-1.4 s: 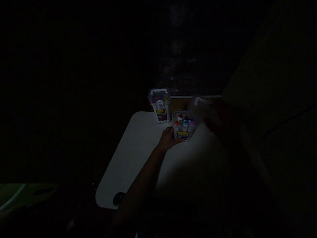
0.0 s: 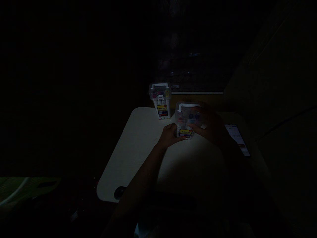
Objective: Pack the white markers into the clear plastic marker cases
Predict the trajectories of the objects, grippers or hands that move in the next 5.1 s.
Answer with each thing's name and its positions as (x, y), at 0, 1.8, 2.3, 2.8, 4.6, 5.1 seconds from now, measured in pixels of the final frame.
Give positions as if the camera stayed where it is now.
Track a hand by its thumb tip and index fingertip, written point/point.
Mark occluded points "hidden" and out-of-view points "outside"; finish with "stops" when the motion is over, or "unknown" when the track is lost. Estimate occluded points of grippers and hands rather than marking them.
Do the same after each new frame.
clear plastic marker case with detachable lid: (186, 126) (193, 120) (194, 120) (195, 119) (198, 117) (198, 117)
clear lid with white handle: (190, 112) (197, 108) (197, 107) (198, 106) stops
clear plastic marker case with hinged lid: (161, 101) hidden (162, 114) (163, 115) (170, 126) (174, 134)
bunch of white markers with colored ends: (161, 104) hidden (163, 116) (163, 116) (170, 127) (174, 136)
bunch of white markers with colored ends: (186, 126) (193, 121) (193, 121) (194, 121) (196, 124) hidden
right hand: (191, 124)/(189, 110) (197, 121)/(200, 99) (195, 120)/(202, 99) (194, 120)/(207, 93) (187, 137)/(184, 114) (182, 144)/(173, 125)

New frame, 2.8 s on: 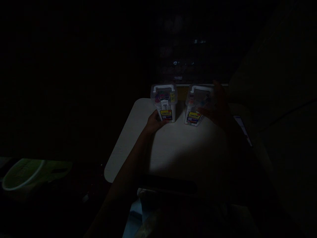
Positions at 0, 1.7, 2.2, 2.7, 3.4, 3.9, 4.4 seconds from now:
clear plastic marker case with detachable lid: (197, 108) (200, 103) stops
clear plastic marker case with hinged lid: (164, 104) (172, 115) (175, 121) (175, 116) (173, 115) (173, 115) (176, 117)
bunch of white markers with colored ends: (165, 106) (172, 116) (175, 124) (175, 118) (173, 115) (173, 115) (176, 117)
left hand: (170, 122)/(164, 112) (172, 129)/(167, 121) (172, 129)/(168, 120) (174, 131)/(169, 121) (176, 133)/(168, 126) (176, 133)/(169, 126) (175, 134)/(171, 124)
right hand: (196, 110)/(210, 82) (188, 125)/(186, 101) (183, 132)/(174, 113) (182, 127)/(176, 110) (179, 123)/(172, 119) (177, 122)/(173, 126) (181, 126)/(178, 108)

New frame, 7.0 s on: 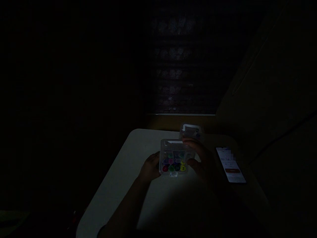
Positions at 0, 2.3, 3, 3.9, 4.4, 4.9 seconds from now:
clear plastic marker case with hinged lid: (174, 161) hidden (155, 159) (157, 163) (153, 160) (151, 160)
bunch of white markers with colored ends: (174, 165) hidden (157, 162) (161, 167) stops
right hand: (187, 160)/(181, 143) (181, 157)/(172, 153) (168, 177)/(167, 154) (172, 180)/(169, 160) (178, 175)/(176, 163) (180, 177)/(176, 160)

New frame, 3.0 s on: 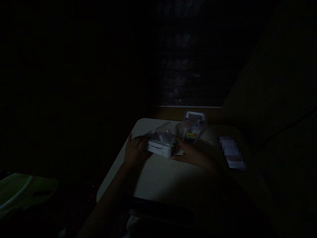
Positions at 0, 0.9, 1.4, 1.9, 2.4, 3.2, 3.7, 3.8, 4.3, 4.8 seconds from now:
clear plastic marker case with hinged lid: (159, 145) (161, 149) (157, 146) (156, 146) (152, 145) (140, 141) (149, 144) (151, 145) (133, 140) (136, 125)
bunch of white markers with colored ends: (161, 148) (165, 152) (166, 150) (166, 151) (168, 153) (173, 149) (178, 152) stops
left hand: (149, 148)/(149, 138) (147, 147)/(152, 139) (144, 147)/(148, 138) (142, 146)/(147, 137) (139, 147)/(144, 137) (128, 145)/(131, 135) (135, 147)/(139, 137) (136, 147)/(141, 138) (124, 144)/(122, 134) (140, 137)/(128, 129)
right hand: (171, 159)/(170, 140) (175, 163)/(172, 147) (180, 160)/(179, 150) (182, 162)/(179, 148) (183, 164)/(176, 143) (183, 159)/(178, 147) (169, 160)/(167, 142) (169, 159)/(168, 146) (174, 158)/(172, 146) (172, 162)/(172, 143)

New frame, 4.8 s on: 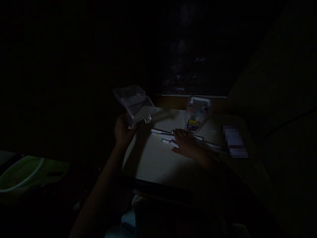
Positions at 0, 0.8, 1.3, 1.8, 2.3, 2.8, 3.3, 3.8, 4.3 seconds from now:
clear plastic marker case with detachable lid: (196, 116) (196, 116) (196, 116) (196, 116) (196, 116) (196, 116) (196, 116) (186, 120) (172, 126)
clear lid with white handle: (199, 104) (199, 104) (199, 104) (199, 104) (199, 104) (199, 104) (199, 105) (190, 108) (186, 116)
clear plastic marker case with hinged lid: (136, 111) (161, 109) stops
bunch of white markers with colored ends: (178, 139) (182, 139) (174, 141) (183, 142) (183, 143) (181, 142) (186, 149) stops
bunch of white markers with colored ends: (196, 117) (196, 117) (196, 117) (196, 117) (196, 117) (196, 117) (196, 118) (187, 120) (172, 127)
left hand: (140, 124)/(128, 116) (165, 122)/(160, 114) unknown
right hand: (172, 149)/(173, 131) (167, 150)/(173, 131) (181, 149)/(184, 132) (227, 154)/(222, 146) (210, 151)/(205, 147) (191, 141)/(189, 140) (194, 122)/(198, 110) (186, 126)/(190, 111) (182, 132)/(180, 109)

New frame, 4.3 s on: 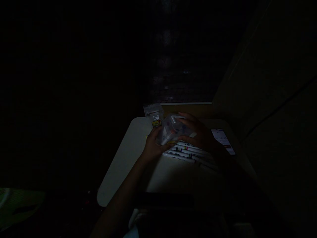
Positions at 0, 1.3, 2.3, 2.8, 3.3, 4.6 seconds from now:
clear plastic marker case with detachable lid: (169, 134) (160, 139) (167, 139) (165, 139) (164, 139) (148, 137)
clear lid with white handle: (181, 124) hidden (204, 126) stops
bunch of white markers with colored ends: (170, 134) (166, 139) (175, 141) (175, 141) (175, 142) (180, 143)
left hand: (173, 143)/(166, 127) (161, 146)/(166, 132) (167, 141)/(175, 133) (167, 140)/(174, 132) (165, 143)/(172, 132) (152, 142)/(155, 128)

